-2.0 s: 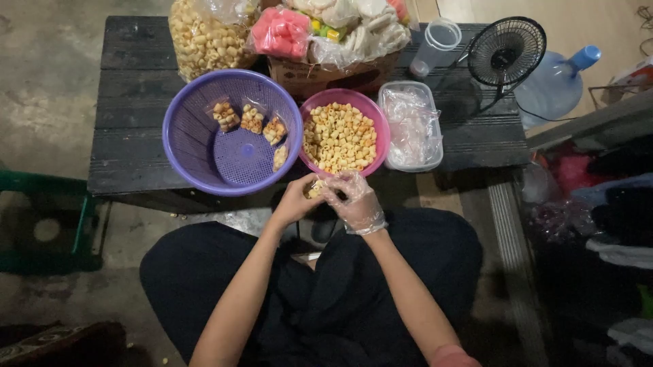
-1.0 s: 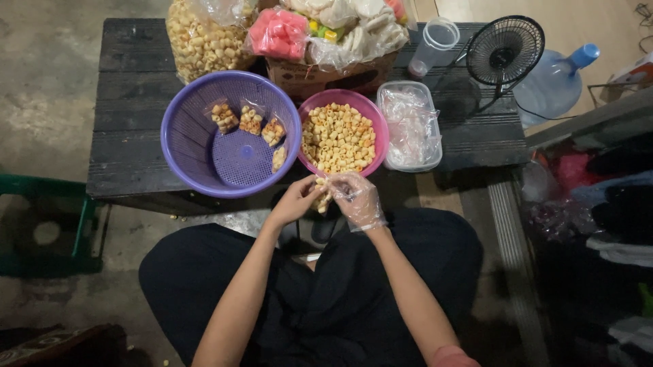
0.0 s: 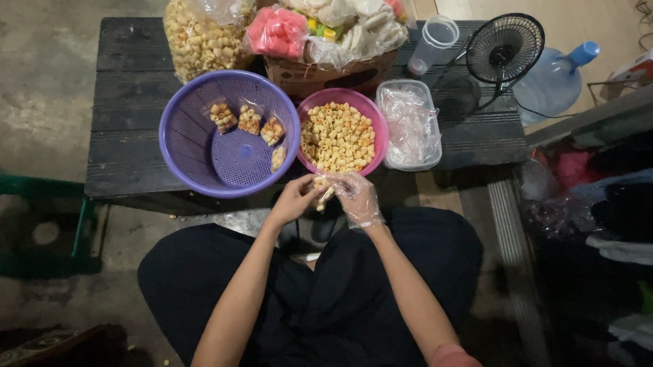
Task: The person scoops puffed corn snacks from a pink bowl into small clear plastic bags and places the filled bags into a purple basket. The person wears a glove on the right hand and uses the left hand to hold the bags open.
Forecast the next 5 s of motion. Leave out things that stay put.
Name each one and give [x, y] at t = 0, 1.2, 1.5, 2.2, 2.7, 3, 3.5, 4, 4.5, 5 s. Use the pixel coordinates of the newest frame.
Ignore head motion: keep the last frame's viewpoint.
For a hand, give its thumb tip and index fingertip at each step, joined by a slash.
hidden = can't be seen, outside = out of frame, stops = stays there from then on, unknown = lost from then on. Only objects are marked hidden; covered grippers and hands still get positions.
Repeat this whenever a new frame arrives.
small clear bag of corn snacks: [322, 193] [321, 202] [279, 173] [272, 159] [269, 152] stops
small clear plastic bag: hidden hidden hidden hidden hidden hidden hidden [410, 133] [309, 179] [298, 180]
left hand: [327, 190]/[328, 181] [330, 193]/[332, 187] [293, 161]/[293, 162] [288, 155]/[268, 143] [301, 136]/[294, 137] [311, 233]/[309, 223] [333, 212]/[323, 217] [334, 209]/[326, 213] [303, 176]/[323, 166] [287, 164]/[314, 166]
right hand: [331, 183]/[329, 178] [323, 191]/[329, 187] [371, 168]/[358, 170] [364, 166]/[354, 172] [352, 155]/[353, 151] [348, 136]/[348, 129] [397, 141]/[404, 132] [398, 127]/[403, 117] [317, 213]/[313, 202] [320, 216]/[319, 212]

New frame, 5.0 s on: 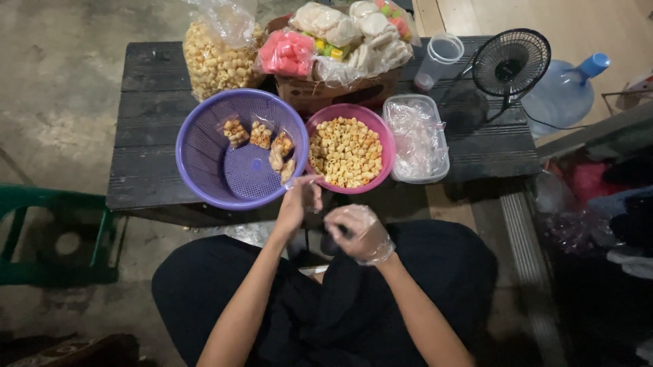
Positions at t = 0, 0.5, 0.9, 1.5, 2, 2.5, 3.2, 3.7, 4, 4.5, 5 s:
small clear plastic bag: [305, 191] [331, 208] [339, 197] [340, 196] [356, 183] [339, 226] [323, 199] stops
left hand: [295, 175]/[321, 177] [328, 191]/[342, 208] [332, 195]/[333, 190] [329, 193]/[325, 184] [321, 187]/[319, 186] [342, 217]/[349, 216] [319, 185]/[334, 189] [328, 195]/[331, 187] [337, 206]/[330, 184] [338, 209]/[327, 184] [338, 211]/[328, 185]
right hand: [326, 226]/[326, 222] [329, 213]/[338, 206] [356, 193]/[361, 187] [354, 191]/[357, 189] [370, 186]/[370, 185] [340, 234]/[331, 218] [345, 159]/[341, 144] [321, 154]/[321, 149] [324, 152]/[324, 149] [343, 167]/[338, 161] [333, 160]/[333, 154]

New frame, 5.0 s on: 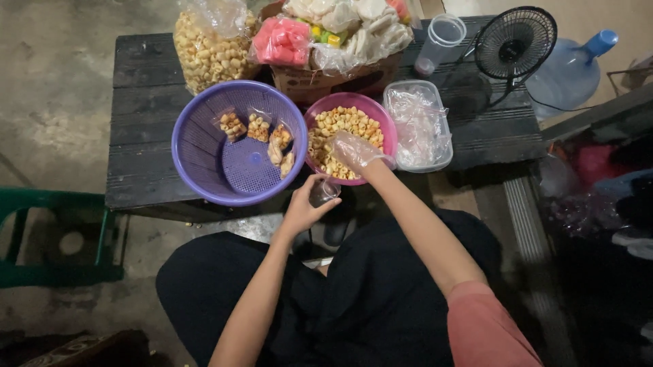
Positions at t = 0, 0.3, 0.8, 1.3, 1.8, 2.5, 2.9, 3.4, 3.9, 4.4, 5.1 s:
small clear plastic bag: [325, 192] [326, 191] [326, 190] [326, 191] [325, 190] [331, 195] [332, 197] [335, 197] [335, 198] [332, 193] [337, 184]
left hand: [340, 203]/[329, 177] [340, 203]/[330, 175] [340, 205]/[329, 176] [342, 203]/[331, 176] [341, 202]/[331, 175] [346, 211]/[340, 182] [349, 213]/[342, 183] [354, 214]/[344, 182] [353, 213]/[341, 186] [350, 203]/[337, 178] [333, 190]/[327, 177]
right hand: [333, 151]/[333, 144] [338, 148]/[334, 140] [333, 156]/[334, 150] [337, 161]/[340, 151] [341, 155]/[339, 149] [342, 197]/[342, 188] [340, 187]/[337, 180] [356, 177]/[347, 172] [345, 182]/[339, 172] [345, 183]/[340, 179] [347, 181]/[353, 178]

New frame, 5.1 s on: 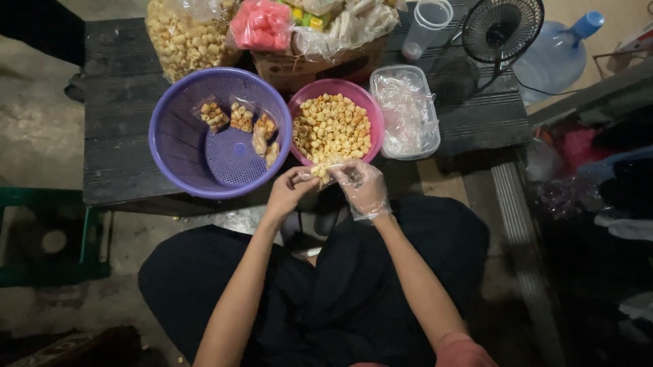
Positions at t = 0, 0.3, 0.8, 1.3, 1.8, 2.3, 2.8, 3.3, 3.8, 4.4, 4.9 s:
small clear plastic bag: [322, 174] [320, 172] [320, 176] [324, 179] [318, 185] [321, 189] [324, 192] [311, 208] [306, 197] [308, 187] [314, 185]
left hand: [319, 181]/[313, 167] [320, 179]/[313, 165] [322, 184]/[314, 166] [319, 178]/[317, 174] [325, 188]/[320, 176] [323, 184]/[324, 176] [323, 184]/[320, 192] [320, 176]/[334, 193] [293, 165]/[328, 173] [310, 174]/[318, 161] [332, 203]/[325, 170]
right hand: [333, 171]/[339, 168] [332, 177]/[335, 172] [333, 175]/[336, 172] [331, 178]/[333, 173] [328, 181]/[329, 175] [325, 184]/[327, 176] [327, 182]/[329, 176] [314, 199]/[314, 189] [344, 130]/[348, 113] [338, 127]/[337, 120] [326, 184]/[326, 171]

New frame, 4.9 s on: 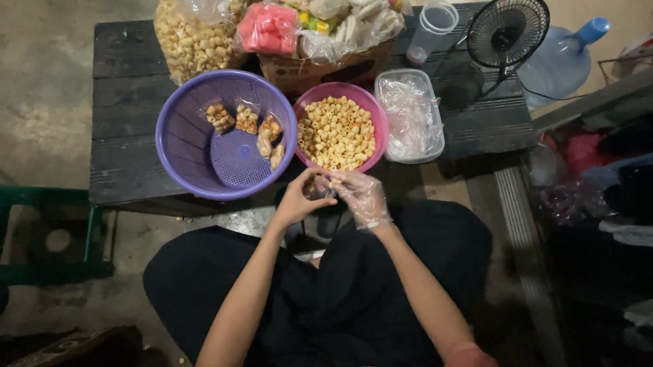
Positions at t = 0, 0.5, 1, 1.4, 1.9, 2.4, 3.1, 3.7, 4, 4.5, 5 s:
left hand: [336, 206]/[329, 173] [336, 202]/[327, 171] [333, 197]/[324, 168] [325, 188]/[317, 166] [319, 182]/[313, 168] [326, 190]/[315, 166] [309, 172]/[334, 189] [298, 163]/[328, 172] [299, 165]/[328, 172] [294, 161]/[327, 178] [302, 166]/[324, 174]
right hand: [331, 186]/[331, 174] [327, 186]/[329, 180] [335, 182]/[336, 179] [328, 187]/[331, 179] [326, 186]/[326, 181] [328, 182]/[334, 182] [337, 187]/[342, 189] [353, 134]/[343, 121] [347, 132]/[345, 119] [349, 128]/[346, 131] [334, 145]/[334, 129]

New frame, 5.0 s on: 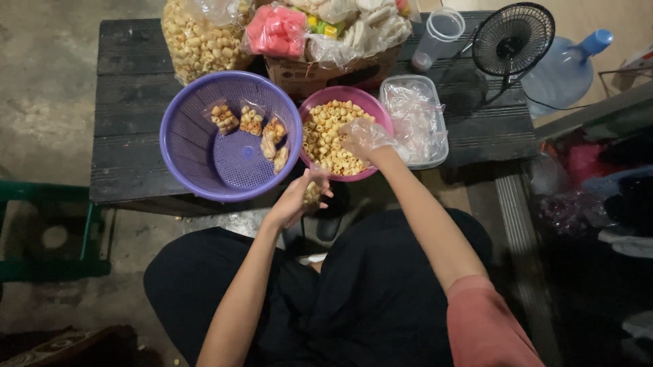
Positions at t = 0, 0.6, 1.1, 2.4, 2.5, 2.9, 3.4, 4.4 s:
small clear plastic bag: [313, 189] [312, 187] [327, 191] [327, 196] [327, 197] [328, 196] [325, 193] [328, 184]
left hand: [308, 167]/[330, 176] [303, 164]/[328, 171] [339, 202]/[337, 178] [343, 211]/[338, 177] [343, 211]/[339, 178] [346, 213]/[341, 179] [344, 208]/[336, 179] [331, 194]/[327, 173]
right hand: [339, 148]/[339, 132] [341, 139]/[340, 134] [342, 191]/[344, 179] [334, 191]/[326, 180] [334, 188]/[327, 175] [345, 186]/[337, 175] [342, 186]/[331, 169] [337, 183]/[340, 177]

